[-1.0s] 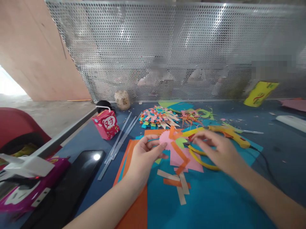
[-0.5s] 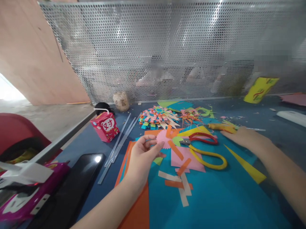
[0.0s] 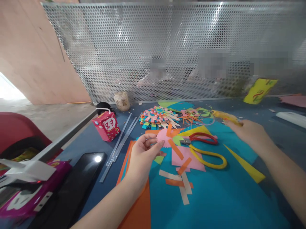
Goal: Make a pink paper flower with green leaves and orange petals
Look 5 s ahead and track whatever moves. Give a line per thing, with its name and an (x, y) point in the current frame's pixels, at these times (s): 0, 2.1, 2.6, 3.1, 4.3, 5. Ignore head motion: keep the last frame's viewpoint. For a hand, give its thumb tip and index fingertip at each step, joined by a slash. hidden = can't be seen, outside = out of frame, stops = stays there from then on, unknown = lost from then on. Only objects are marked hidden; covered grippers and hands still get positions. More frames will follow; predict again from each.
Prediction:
pink paper flower with green leaves and orange petals: (166, 137) (212, 103) (204, 77) (220, 78) (168, 134) (166, 134)
yellow hot glue gun: (229, 118) (233, 121) (240, 121) (243, 118) (211, 130) (206, 132)
left hand: (167, 139)/(156, 136) (208, 101)/(206, 101) (198, 76)/(196, 78) (216, 77)/(212, 75) (167, 134)/(159, 135) (166, 135)/(159, 135)
right hand: (226, 121)/(234, 132) (234, 127)/(237, 128) (239, 126)/(243, 127) (241, 123)/(246, 124) (209, 138)/(214, 134) (208, 140)/(210, 139)

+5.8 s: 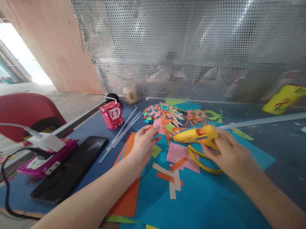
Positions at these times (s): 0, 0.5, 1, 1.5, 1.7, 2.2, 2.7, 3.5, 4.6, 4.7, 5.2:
pink paper flower with green leaves and orange petals: (161, 126) (161, 125) (160, 124) (161, 121) (159, 121) (163, 124) (165, 124) (170, 126) stops
yellow hot glue gun: (200, 135) (239, 124) (242, 135) (248, 141) stops
left hand: (158, 126)/(153, 128) (160, 126)/(154, 128) (157, 127)/(153, 127) (158, 123)/(152, 124) (157, 122)/(149, 124) (161, 124)/(153, 125) (162, 124)/(154, 126) (166, 126)/(156, 128) (167, 128)/(157, 129) (167, 128)/(158, 129) (170, 131)/(160, 131)
right hand: (205, 143)/(206, 137) (233, 128)/(250, 132) (238, 131)/(246, 128) (172, 151)/(187, 159) (175, 149)/(184, 160) (174, 147)/(183, 164) (178, 146)/(181, 163) (174, 140)/(174, 152) (176, 139)/(178, 152) (176, 138)/(178, 151) (178, 134)/(184, 150)

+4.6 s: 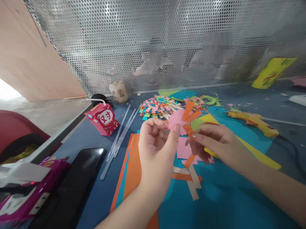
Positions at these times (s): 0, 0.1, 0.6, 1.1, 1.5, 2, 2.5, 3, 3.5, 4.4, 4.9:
pink paper flower with green leaves and orange petals: (181, 122) (181, 122) (181, 123) (180, 126) (181, 130) (182, 128) (186, 131) (188, 126) (193, 140) (189, 130) (191, 127)
left hand: (177, 125)/(166, 128) (177, 125)/(166, 128) (182, 128)/(169, 129) (184, 130)/(165, 126) (187, 132)/(170, 129) (185, 131)/(167, 127) (191, 133)/(173, 130) (183, 132)/(170, 130) (174, 144)/(192, 147) (184, 131)/(177, 108) (179, 135)/(189, 132)
right hand: (189, 135)/(194, 149) (189, 134)/(194, 148) (194, 130)/(201, 146) (199, 130)/(197, 140) (197, 131)/(198, 137) (201, 122)/(197, 124) (198, 128)/(197, 129) (202, 121)/(198, 132) (205, 130)/(209, 144) (204, 133)/(204, 135) (209, 136)/(209, 132)

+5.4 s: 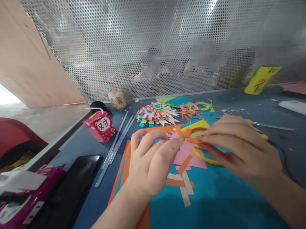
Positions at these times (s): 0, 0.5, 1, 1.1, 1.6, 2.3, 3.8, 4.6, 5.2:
pink paper flower with green leaves and orange petals: (182, 138) (181, 138) (184, 136) (183, 137) (184, 140) (181, 155) (183, 150) stops
left hand: (172, 144)/(180, 142) (174, 144)/(180, 142) (173, 143)/(179, 141) (173, 142)/(176, 141) (181, 141)/(168, 135) (177, 136)/(169, 127) (175, 133)/(167, 128) (179, 137)/(169, 127) (180, 138)/(171, 127)
right hand: (202, 141)/(199, 141) (204, 140)/(199, 143) (201, 145)/(198, 145) (201, 142)/(199, 141) (201, 131)/(197, 123) (185, 151)/(195, 154) (186, 146)/(194, 149) stops

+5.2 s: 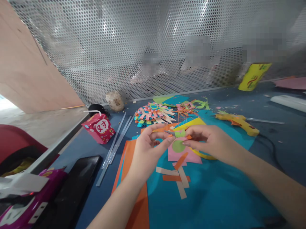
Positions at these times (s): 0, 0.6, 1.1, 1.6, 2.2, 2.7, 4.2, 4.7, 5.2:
pink paper flower with green leaves and orange petals: (178, 145) (178, 146) (178, 147) (179, 144) (202, 106) (223, 94) stops
left hand: (174, 136)/(166, 126) (168, 130)/(162, 123) (172, 133)/(164, 129) (166, 134)/(158, 126) (173, 140)/(165, 128) (196, 127)/(194, 118) unknown
right hand: (181, 142)/(188, 144) (181, 143)/(188, 144) (180, 145)/(187, 146) (181, 141)/(188, 141) (208, 105)/(211, 107) (228, 94)/(230, 97) stops

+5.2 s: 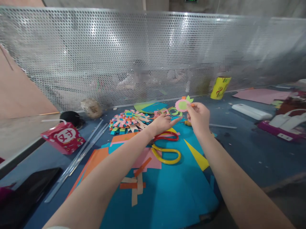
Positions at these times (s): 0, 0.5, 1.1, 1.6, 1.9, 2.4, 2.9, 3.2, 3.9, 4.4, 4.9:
pink paper flower with green leaves and orange petals: (183, 106) (188, 102) (186, 104) (185, 104) (185, 104) (185, 104) (188, 103) (187, 103) (176, 109) (156, 131) (145, 157)
left hand: (169, 122)/(180, 118) (172, 122)/(182, 121) (169, 122)/(177, 113) (166, 122)/(161, 103) (166, 124)/(171, 107) (168, 121)/(181, 117) (172, 124)/(182, 124) (167, 119)/(176, 111) (188, 173)/(218, 182) (138, 137)/(136, 130) (136, 157)/(134, 147)
right hand: (186, 104)/(188, 107) (192, 102)/(195, 105) (190, 103)/(192, 105) (190, 104)/(192, 106) (190, 104)/(192, 106) (190, 103)/(192, 106) (192, 102)/(193, 105) (191, 103)/(193, 105) (179, 107)/(180, 110) (158, 128)/(162, 128) (148, 153)/(150, 154)

